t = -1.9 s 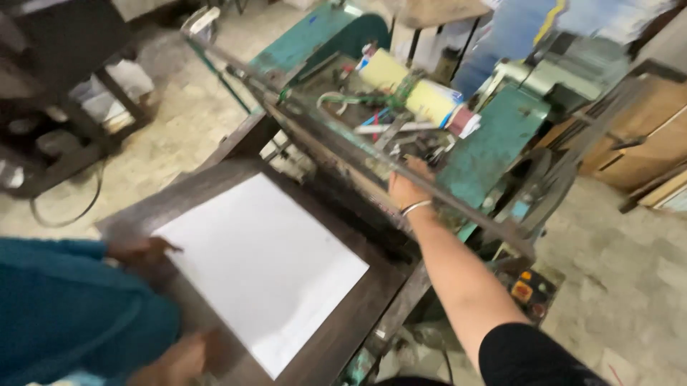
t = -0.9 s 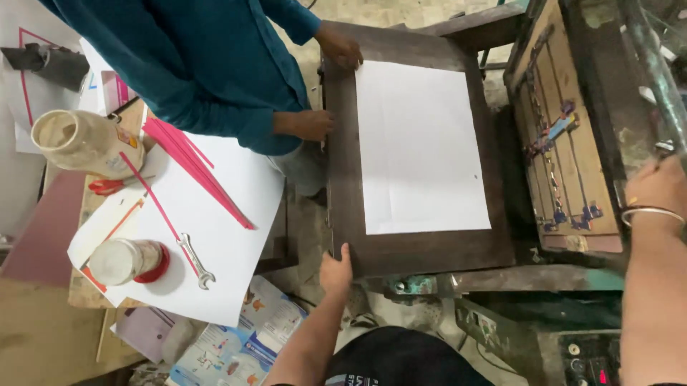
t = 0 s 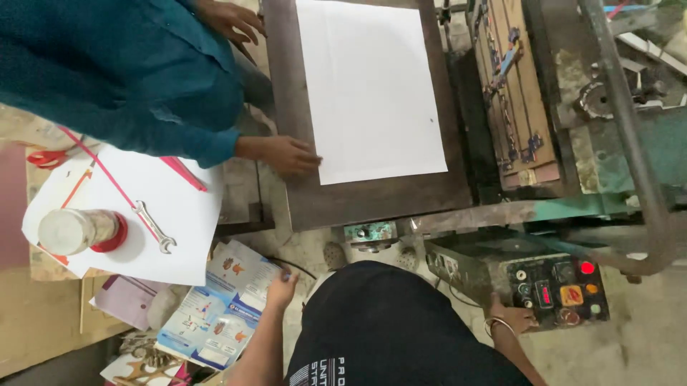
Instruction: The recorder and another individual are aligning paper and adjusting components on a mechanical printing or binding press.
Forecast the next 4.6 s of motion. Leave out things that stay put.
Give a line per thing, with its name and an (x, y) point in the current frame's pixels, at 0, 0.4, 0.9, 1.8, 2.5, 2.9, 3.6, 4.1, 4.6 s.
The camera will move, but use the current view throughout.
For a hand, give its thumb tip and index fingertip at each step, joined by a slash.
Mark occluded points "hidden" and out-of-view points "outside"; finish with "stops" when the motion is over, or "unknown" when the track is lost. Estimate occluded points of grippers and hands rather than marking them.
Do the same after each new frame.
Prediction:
left hand: (300, 274)/(288, 271) (312, 251)/(302, 246) (300, 271)/(289, 270) (306, 274)/(293, 267) (306, 276)/(293, 267) (313, 258)/(304, 251) (324, 223)/(299, 209) (297, 225)/(274, 212) unknown
right hand: (493, 292)/(536, 310) (501, 301)/(541, 328) (490, 292)/(541, 312) (491, 292)/(541, 312) (498, 283)/(544, 303) (494, 274)/(526, 286) (544, 286)/(553, 281) outside (672, 149)/(683, 117)

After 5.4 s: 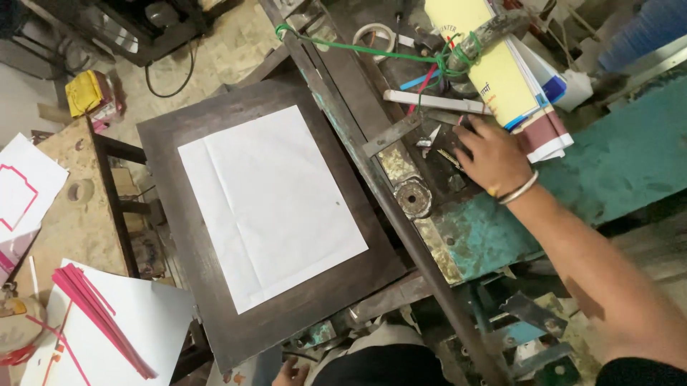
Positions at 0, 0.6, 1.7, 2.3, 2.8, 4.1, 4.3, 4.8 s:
dark block with silvery face: hidden hidden (471, 168) (344, 372) (325, 382) (494, 220) stops
small purple block: hidden hidden hidden hidden hidden (485, 172) (469, 172) (467, 218)
thin metal blade: hidden (508, 181) hidden (368, 382) outside hidden hidden hidden
left hand: (309, 360)/(294, 354) (307, 364)/(295, 357) (299, 378)/(287, 371) (335, 384)/(340, 339) (327, 385)/(330, 367) (469, 181)/(482, 168) (450, 183)/(469, 171) (435, 218)/(466, 205)
right hand: (457, 151)/(465, 128) (496, 195)/(494, 160) (472, 181)/(458, 156) (347, 378)/(351, 358) outside/(338, 367) (424, 348)/(430, 315) (420, 350)/(430, 314) (413, 356)/(425, 312)

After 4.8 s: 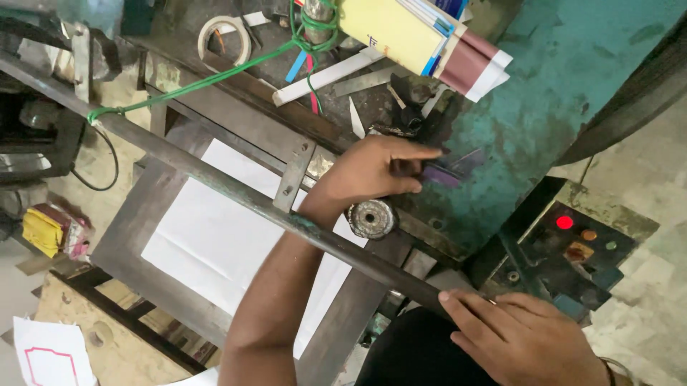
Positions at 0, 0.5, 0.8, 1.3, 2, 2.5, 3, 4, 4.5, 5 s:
yellow and green rubber block: hidden hidden (410, 132) (316, 292) outside outside outside outside outside outside
left hand: (414, 188)/(436, 159) (409, 166)/(422, 145) (405, 145)/(400, 132) (309, 306)/(307, 281) outside outside outside outside outside outside
right hand: (459, 340)/(448, 292) (462, 350)/(450, 300) (456, 344)/(441, 287) (455, 319)/(442, 268) outside outside outside outside outside outside

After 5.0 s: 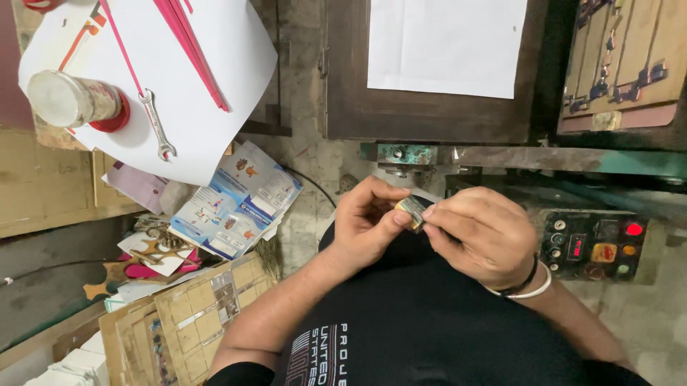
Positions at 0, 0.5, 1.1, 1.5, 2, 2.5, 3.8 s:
yellow and green rubber block: (412, 212) (412, 208) (430, 239) (433, 222) (437, 216) (440, 217) (441, 196)
thin metal blade: hidden hidden hidden (471, 222) (559, 254) hidden (522, 193)
left hand: (404, 217)/(405, 198) (415, 228)/(404, 193) (429, 261)/(439, 226) (425, 249)/(441, 214) (433, 229)/(444, 200) (437, 230)/(448, 203) (440, 211)/(447, 178)
right hand: (422, 223)/(429, 210) (429, 217)/(439, 211) (469, 218)/(482, 211) (485, 231)/(484, 222) (537, 240)/(527, 240) (516, 229)/(526, 221) (514, 193)/(530, 174)

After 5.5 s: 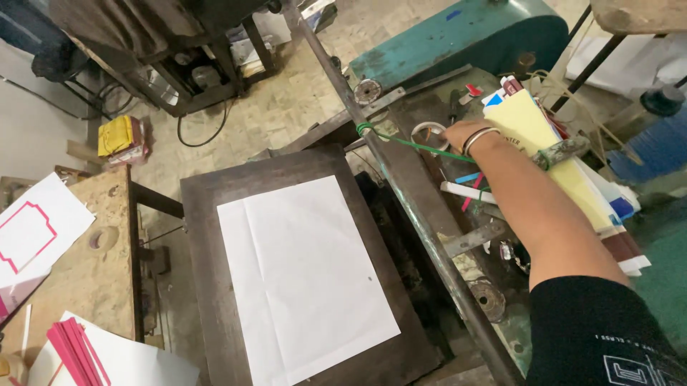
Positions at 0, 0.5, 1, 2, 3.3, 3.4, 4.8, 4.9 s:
white tape roll: (429, 137) (450, 128) (445, 268) outside outside outside outside outside
right hand: (455, 152)/(443, 139) (455, 139)/(460, 134) (479, 263)/(471, 251) outside outside outside outside outside

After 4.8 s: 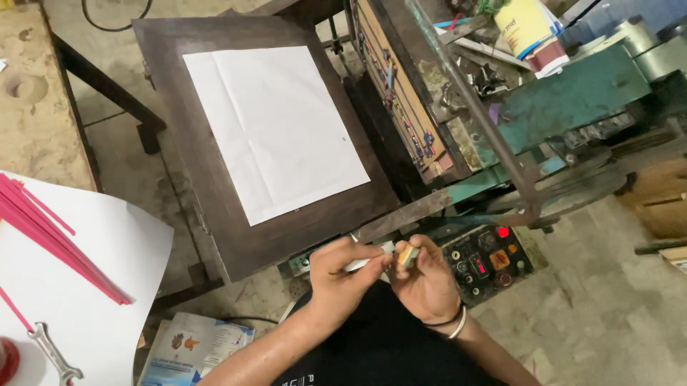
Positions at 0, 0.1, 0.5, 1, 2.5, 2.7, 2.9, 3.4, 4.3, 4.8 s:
white tape roll: (367, 258) (366, 253) (359, 252) (367, 241) (366, 265) (369, 268) (368, 270) (362, 255) (365, 245) (362, 245)
yellow and green rubber block: (408, 256) (414, 259) (407, 257) (408, 269) (399, 253) (400, 254) (396, 256) (399, 249) (385, 262) (382, 259)
left hand: (385, 261)/(380, 252) (378, 259)/(376, 246) (369, 255)/(371, 238) (376, 259)/(378, 229) (388, 266)/(385, 258) (387, 269)/(385, 261) (386, 269)/(385, 261) (380, 266)/(371, 244) (386, 271)/(380, 249) (381, 264)/(374, 247)
right hand: (424, 253)/(413, 243) (435, 249)/(418, 235) (425, 253)/(408, 242) (426, 257)/(405, 247) (396, 264)/(395, 244) (399, 262)/(396, 247) (399, 262)/(394, 249) (418, 258)/(411, 235) (398, 259)/(402, 250) (391, 261)/(412, 247)

